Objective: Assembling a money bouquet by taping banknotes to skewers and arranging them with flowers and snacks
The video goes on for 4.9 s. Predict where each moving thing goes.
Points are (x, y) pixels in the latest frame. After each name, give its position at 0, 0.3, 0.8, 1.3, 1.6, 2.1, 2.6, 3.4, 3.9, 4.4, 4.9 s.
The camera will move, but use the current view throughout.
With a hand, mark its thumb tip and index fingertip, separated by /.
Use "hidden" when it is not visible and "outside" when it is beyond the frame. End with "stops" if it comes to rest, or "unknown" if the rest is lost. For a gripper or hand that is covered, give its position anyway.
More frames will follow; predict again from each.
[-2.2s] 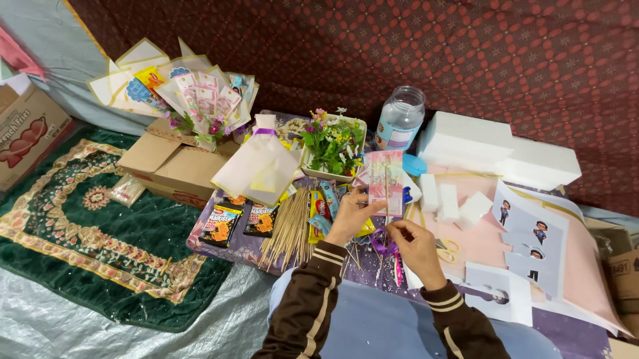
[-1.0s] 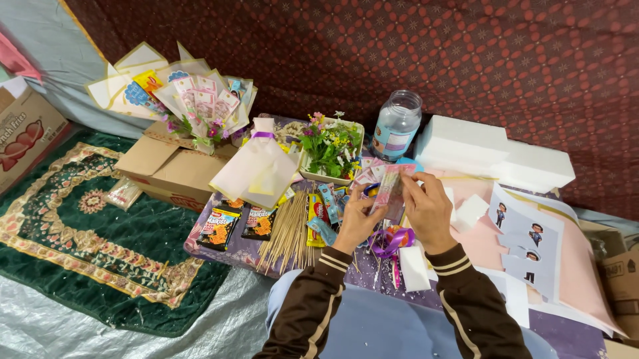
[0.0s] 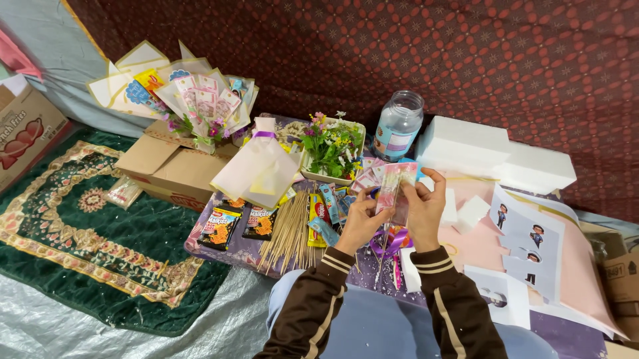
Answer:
pink banknote on a wooden skewer: (395, 188) (394, 189) (394, 189) (394, 188) (390, 188) (393, 190) (394, 190) (396, 193) (393, 191) (398, 195) (403, 202)
left hand: (393, 213)/(377, 221) (393, 212)/(384, 216) (388, 209)/(376, 218) (387, 210)/(376, 217) (387, 208)/(380, 215) (385, 204)/(382, 206) (386, 207)/(384, 206) (388, 213)/(385, 211) (385, 212)/(381, 214) (393, 213)/(386, 213) (394, 216)/(391, 213)
right hand: (402, 183)/(422, 168) (407, 178)/(416, 169) (410, 184)/(407, 187) (401, 180)/(406, 181) (396, 185)/(400, 184) (404, 185)/(404, 184) (408, 187)/(411, 173) (406, 182)/(403, 180) (404, 189)/(401, 184) (407, 183)/(440, 161) (414, 179)/(424, 165)

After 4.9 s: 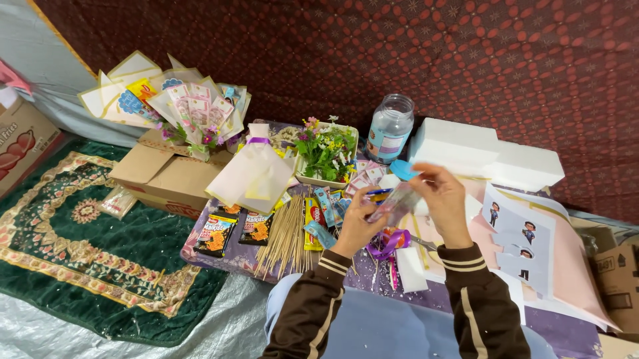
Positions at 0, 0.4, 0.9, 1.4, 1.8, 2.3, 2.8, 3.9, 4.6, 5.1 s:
pink banknote on a wooden skewer: (396, 202) (379, 187) (374, 184) (366, 201) (365, 207) (379, 197) (403, 209) (370, 197) (369, 199) (366, 203)
small blue tape dispenser: (377, 193) (356, 187) (355, 187) (341, 181) (339, 186) (349, 183) (360, 201) (346, 191) stops
left hand: (388, 217)/(385, 214) (378, 205)/(374, 203) (380, 202)/(375, 198) (347, 191)/(347, 203) (346, 187)/(352, 187) (355, 187)/(361, 186) (356, 205)/(365, 195) (358, 193)/(366, 192) (355, 194)/(363, 197) (354, 193)/(358, 193)
right hand: (407, 180)/(415, 166) (395, 220)/(400, 212) (388, 221)/(391, 215) (386, 237)/(389, 225) (389, 239)/(388, 229) (394, 214)/(408, 207) (421, 182)/(422, 174) (382, 236)/(380, 225) (378, 238)/(385, 228) (374, 238)/(376, 231)

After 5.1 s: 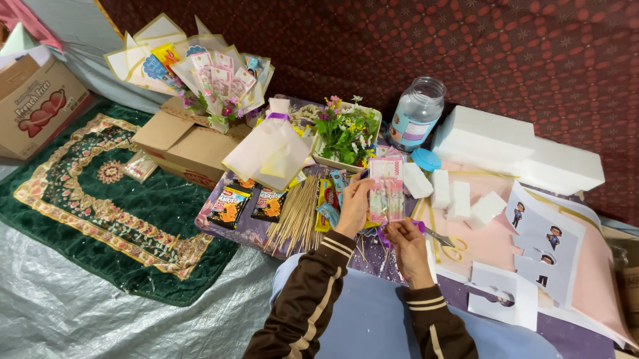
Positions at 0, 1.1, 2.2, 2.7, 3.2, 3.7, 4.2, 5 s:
small blue tape dispenser: (363, 176) (365, 175) (365, 174) (367, 174) (367, 175) (371, 174) (372, 174) (376, 175)
left hand: (374, 179)/(377, 180) (377, 182)/(379, 179) (376, 184)/(381, 182) (376, 186)/(381, 182) (393, 187)/(387, 182) (394, 188)/(390, 182) stops
right hand: (390, 228)/(392, 220) (389, 223)/(391, 220) (390, 224)/(392, 219) (389, 223)/(390, 218) (386, 224)/(388, 220) (400, 180)/(407, 174) (389, 175)/(393, 176) (391, 178)/(395, 176)

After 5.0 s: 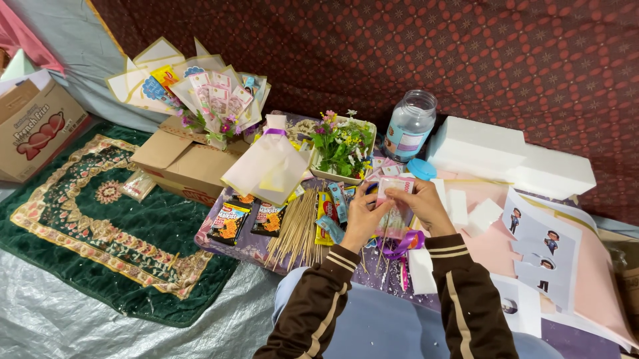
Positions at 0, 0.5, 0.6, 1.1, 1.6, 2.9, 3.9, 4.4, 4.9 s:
pink banknote on a wooden skewer: (393, 200) (397, 194) (392, 190) (383, 183) (385, 199) (385, 194) (392, 192) (394, 197) (395, 199)
small blue tape dispenser: (371, 186) hidden hidden hidden (412, 227) (412, 221) hidden hidden hidden
left hand: (393, 201)/(388, 197) (398, 213)/(392, 206) (393, 207)/(389, 203) (394, 203)/(390, 197) (388, 223)/(386, 220) (391, 218)/(391, 215) (395, 215)/(390, 208) stops
right hand: (386, 190)/(389, 187) (396, 178)/(407, 164) (426, 172)/(429, 180) (403, 210)/(399, 216) (426, 202)/(414, 208) (425, 236)/(425, 231) (432, 217)/(437, 191) (402, 206)/(392, 161) (400, 205)/(390, 164)

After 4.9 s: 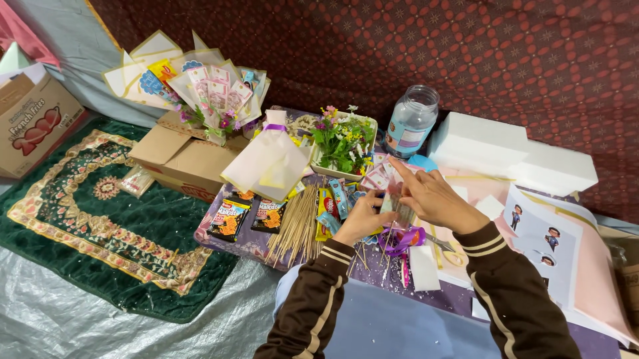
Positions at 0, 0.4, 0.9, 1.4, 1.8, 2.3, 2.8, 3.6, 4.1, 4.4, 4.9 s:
pink banknote on a wooden skewer: (397, 195) (397, 192) (400, 190) (404, 191) (407, 188) (392, 177) (392, 185) (389, 176) (380, 170) (381, 168) (407, 176)
left hand: (399, 215)/(394, 207) (397, 212)/(396, 204) (400, 212)/(397, 203) (402, 216)/(400, 206) (403, 221)/(399, 215) (393, 212)/(390, 210) (392, 214)/(389, 212) (393, 207)/(392, 205) (387, 204)/(387, 201) (385, 200)/(384, 200) (397, 211)/(394, 210)
right hand: (403, 201)/(393, 159) (401, 197)/(403, 152) (409, 195)/(444, 155) (393, 199)/(422, 155) (397, 192)/(424, 149) (434, 181)/(423, 184) (406, 211)/(405, 221) (418, 226)/(421, 229) (417, 226)/(415, 213) (431, 215)/(426, 198) (410, 191)/(462, 162)

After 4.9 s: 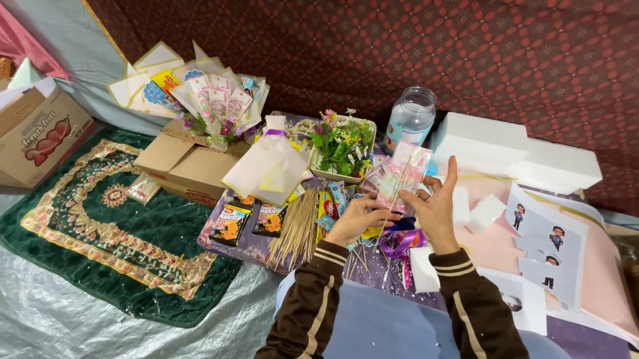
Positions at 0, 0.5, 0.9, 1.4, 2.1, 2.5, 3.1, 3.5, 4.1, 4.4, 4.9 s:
pink banknote on a wooden skewer: (402, 177) (402, 174) (402, 178) (401, 179) (401, 179) (402, 172) (404, 168) (400, 167) (390, 164) (388, 164) (382, 162)
small blue tape dispenser: (401, 223) (400, 221) (397, 225) (396, 228) (395, 224) (375, 193) (374, 189) (368, 189) (365, 186) (365, 187) (360, 185)
left hand: (394, 212)/(391, 212) (392, 211)/(391, 210) (392, 214)/(391, 211) (393, 214)/(392, 211) (391, 214)/(389, 210) (391, 210)/(389, 204) (392, 207)/(390, 200) (386, 197)/(389, 198) (380, 196)/(385, 201) (382, 197)/(388, 199) (376, 193)/(383, 192)
right hand: (406, 193)/(457, 163) (409, 198)/(437, 155) (393, 208)/(396, 161) (392, 213)/(382, 165) (396, 208)/(384, 166) (392, 201)/(387, 160) (392, 199)/(403, 146) (390, 200)/(388, 152) (389, 200)/(391, 157) (391, 199)/(391, 167) (382, 198)/(414, 154)

